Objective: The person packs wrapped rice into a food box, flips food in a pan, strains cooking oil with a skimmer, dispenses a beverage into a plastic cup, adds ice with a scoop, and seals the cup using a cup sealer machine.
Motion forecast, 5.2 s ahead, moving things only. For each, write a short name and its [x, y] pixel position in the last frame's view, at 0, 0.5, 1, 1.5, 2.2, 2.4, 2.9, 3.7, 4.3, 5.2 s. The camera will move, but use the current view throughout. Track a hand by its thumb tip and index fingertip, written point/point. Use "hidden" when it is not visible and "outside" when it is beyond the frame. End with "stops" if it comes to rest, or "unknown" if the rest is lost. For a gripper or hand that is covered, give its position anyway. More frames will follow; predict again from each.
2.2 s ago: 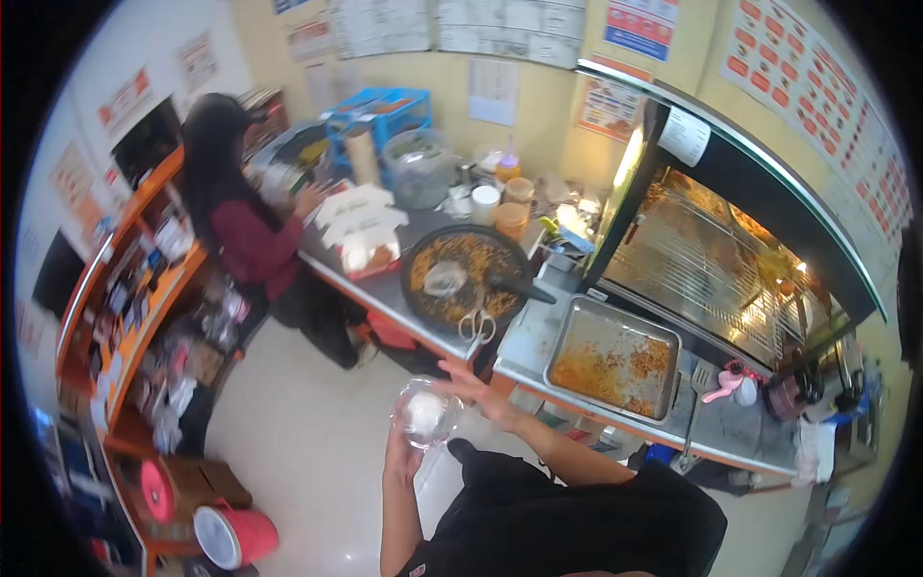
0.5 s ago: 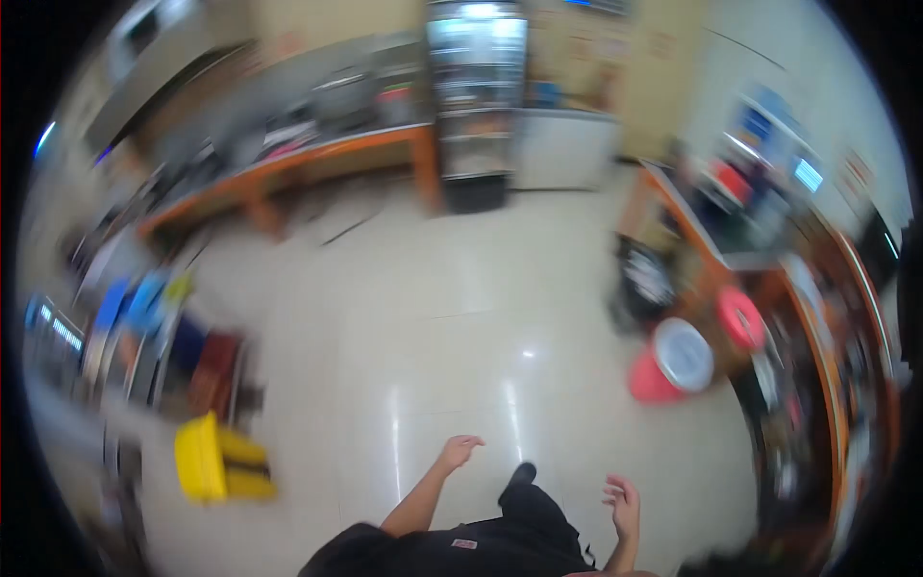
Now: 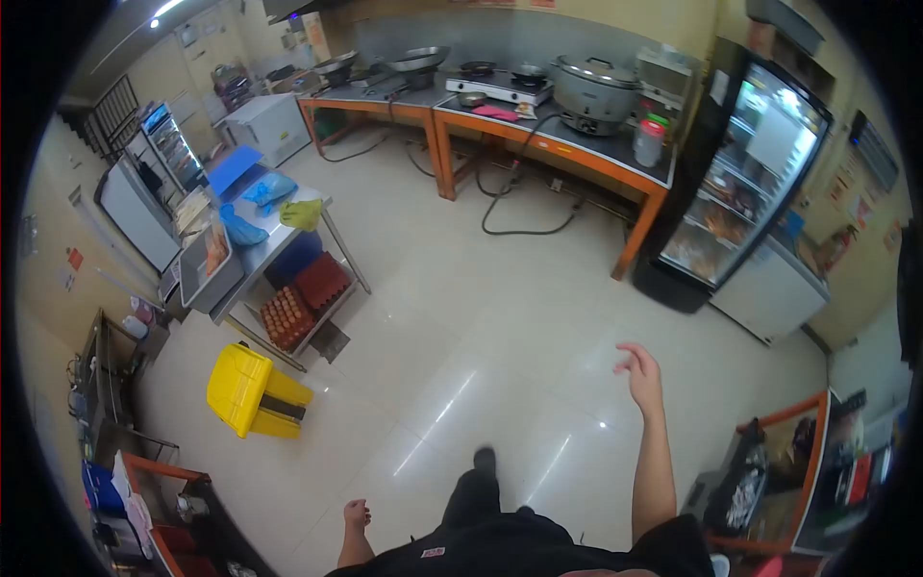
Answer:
left hand: [365, 499]/[366, 501] [394, 318]/[397, 324] [396, 218]/[402, 227] [376, 157]/[379, 162] [410, 103]/[413, 106] [402, 114]/[403, 119] [386, 129]/[388, 135] [439, 104]/[438, 108] [454, 172]/[453, 175] [435, 447]/[437, 451]
right hand: [632, 360]/[621, 352] [513, 178]/[508, 179] [445, 109]/[442, 114] [448, 69]/[447, 71] [460, 67]/[463, 71] [462, 66]/[457, 68] [460, 69]/[455, 71] [469, 88]/[470, 89] [359, 163]/[366, 164] [246, 387]/[248, 392]

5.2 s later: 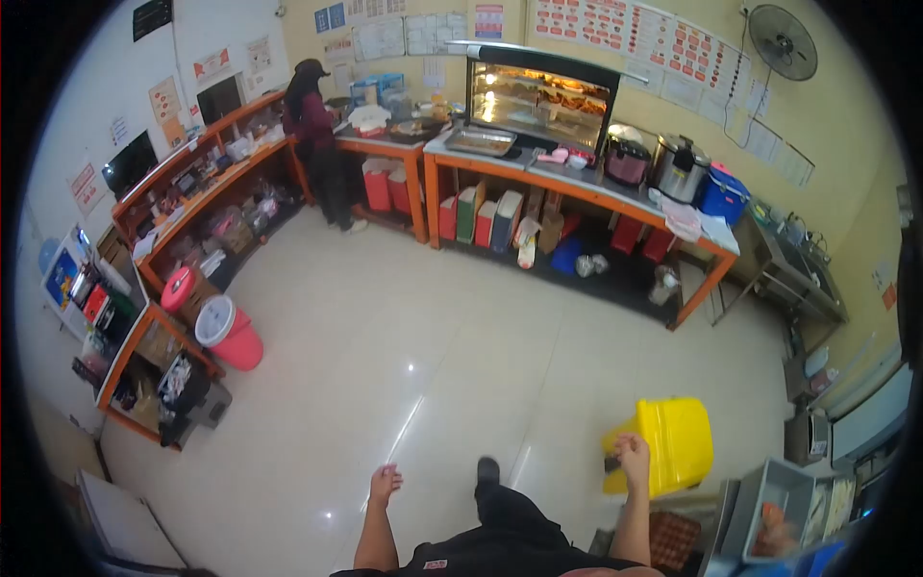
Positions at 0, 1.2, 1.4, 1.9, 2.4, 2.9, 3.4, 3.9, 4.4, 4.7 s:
steel tray with orange crumbs: [480, 141] [480, 141] [481, 140] [473, 142] [410, 248] outside hidden hidden hidden hidden
slotted spatula: hidden [529, 143] [526, 148] [523, 146] [414, 169] [298, 492] hidden hidden hidden hidden
left hand: [396, 469]/[396, 466] [480, 142]/[477, 148] [481, 142]/[478, 148] [465, 148]/[462, 149] [430, 274]/[421, 279] [563, 556]/[562, 569] unknown
right hand: [627, 441]/[622, 437] [518, 156]/[526, 158] [523, 160]/[529, 162] [524, 157]/[524, 157] [446, 200]/[438, 198] [356, 440]/[342, 447] unknown

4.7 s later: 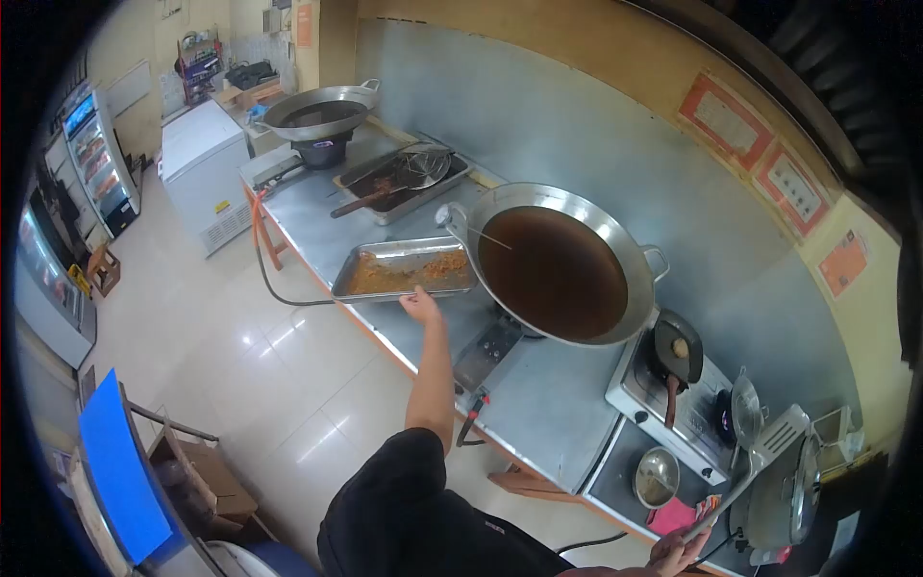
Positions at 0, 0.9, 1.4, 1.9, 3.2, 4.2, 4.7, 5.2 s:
small round patty: [681, 348] [681, 348] [681, 348] [681, 348] [686, 336] [695, 364] [697, 367] [687, 362]
steel tray with orange crumbs: [407, 270] [420, 232] [458, 208] hidden hidden hidden hidden hidden
slotted spatula: [761, 459] [720, 401] [734, 454] [712, 382] [700, 359] [717, 363] [716, 374] [699, 376]
left hand: [417, 285]/[415, 294] [408, 262]/[410, 265] [389, 307]/[380, 296] [466, 458]/[466, 452] [672, 415]/[668, 421] [668, 413]/[665, 420] [668, 414]/[668, 421] [670, 408]/[671, 414]
right hand: [684, 542]/[707, 516] [681, 483]/[689, 465] [675, 518]/[686, 512] [727, 406]/[723, 407] [713, 384]/[711, 387] [743, 379]/[734, 368] [731, 401]/[731, 388] [712, 400]/[712, 397]

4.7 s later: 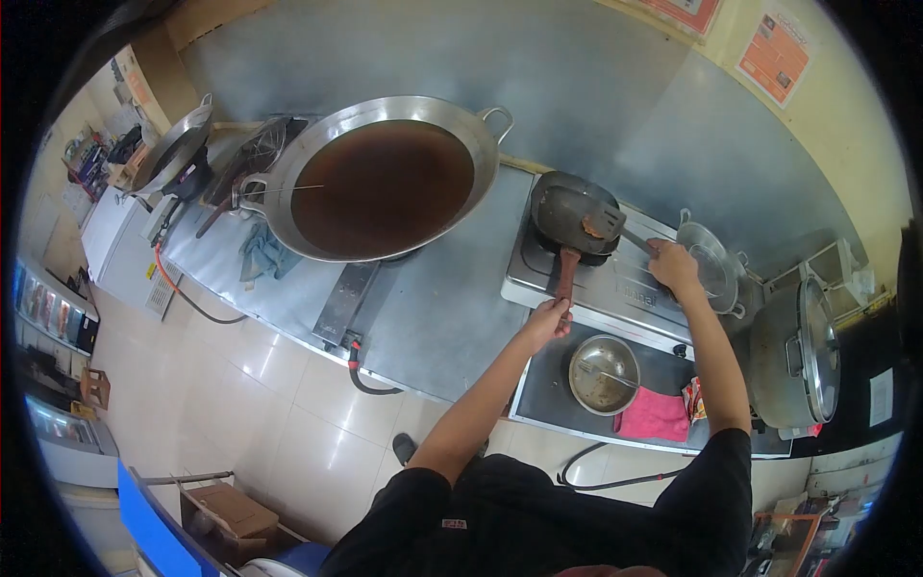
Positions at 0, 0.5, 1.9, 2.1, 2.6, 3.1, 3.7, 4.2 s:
small round patty: [593, 226] [579, 223] [579, 215] stops
slotted spatula: [620, 228] [601, 238] [607, 227] [588, 228] [586, 222] [602, 212] [607, 220] [596, 226]
left hand: [567, 299]/[572, 308] [569, 289]/[575, 297] [568, 303]/[572, 312] [569, 305]/[571, 315] [569, 304]/[571, 315] [564, 323]/[566, 324] [430, 398]/[448, 413] [375, 496]/[394, 501]
right hand: [657, 259]/[653, 242] [631, 264]/[632, 259] [643, 252]/[638, 256] [624, 251]/[623, 251] [628, 237]/[628, 236] [638, 267]/[632, 258] [631, 256]/[630, 239] [618, 260]/[615, 252]

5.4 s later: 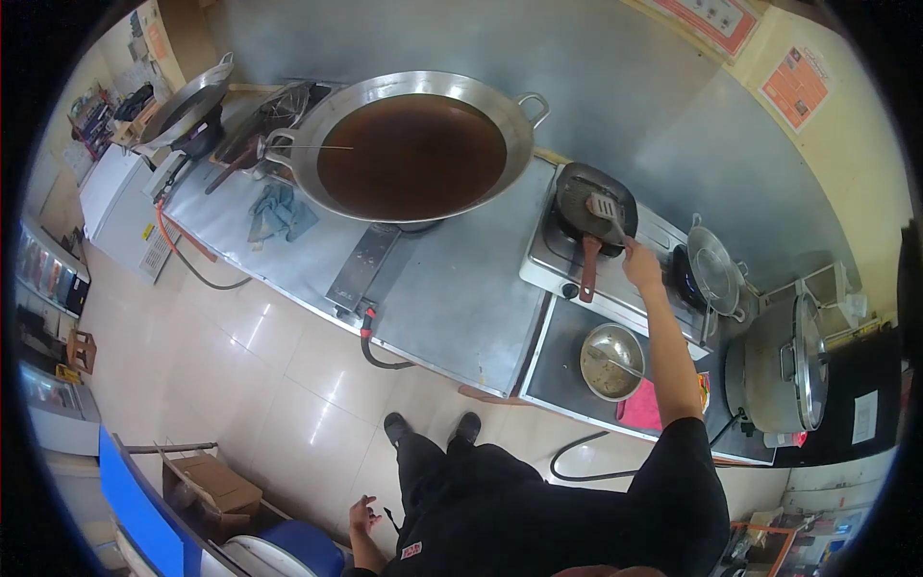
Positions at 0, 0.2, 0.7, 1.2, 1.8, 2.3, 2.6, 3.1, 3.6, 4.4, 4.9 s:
fine mesh skimmer: hidden hidden [297, 104] [297, 104] [297, 104] [297, 104] [292, 103] [313, 106] [325, 71] [252, 54] [208, 106]
left hand: [365, 499]/[373, 498] [364, 502]/[362, 495] [304, 509]/[307, 507] [226, 434]/[227, 429] [162, 316]/[164, 318] [158, 199]/[161, 200] [153, 199]/[155, 200] [145, 198]/[143, 195] [110, 150]/[107, 144] [118, 154]/[115, 150] [118, 154]/[115, 151]
right hand: [630, 252]/[631, 240] [622, 265]/[627, 251] [616, 256]/[629, 248] [207, 379]/[209, 375] [152, 224]/[156, 218] [199, 167]/[209, 171] [195, 150]/[198, 151] [218, 116]/[225, 111] [217, 99]/[223, 99] [174, 98]/[180, 93] [146, 126]/[146, 130]

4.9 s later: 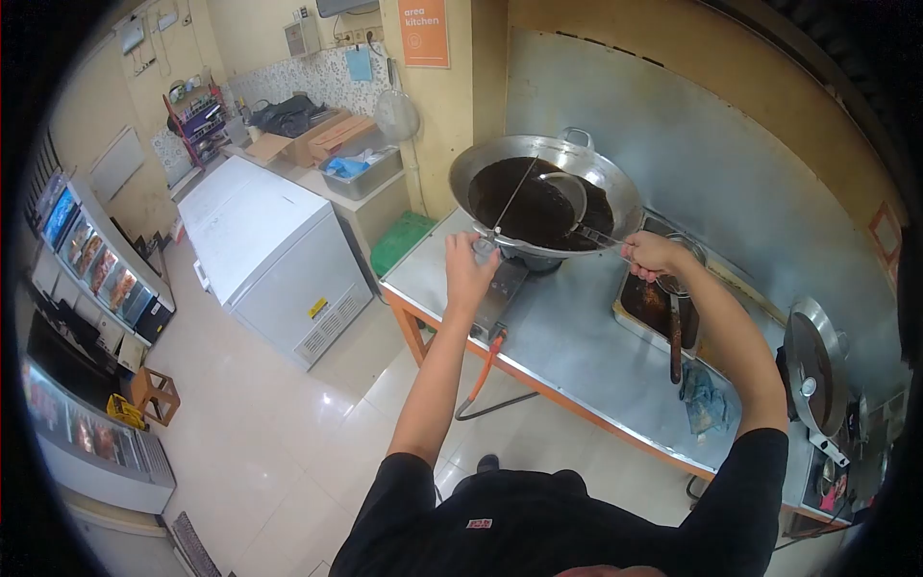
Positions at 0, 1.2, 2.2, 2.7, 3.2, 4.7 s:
fine mesh skimmer: [557, 202] [588, 168] [566, 157] [576, 138] [585, 148] [699, 200]
left hand: [496, 251]/[478, 237] [505, 240]/[482, 230] [516, 465]/[519, 467] [477, 565]/[489, 567] [454, 541]/[465, 542] [436, 546]/[444, 543]
right hand: [629, 250]/[628, 258] [632, 230]/[631, 233] [679, 237]/[669, 239] [687, 231]/[676, 232] [691, 241]/[680, 240] [738, 320]/[733, 311]

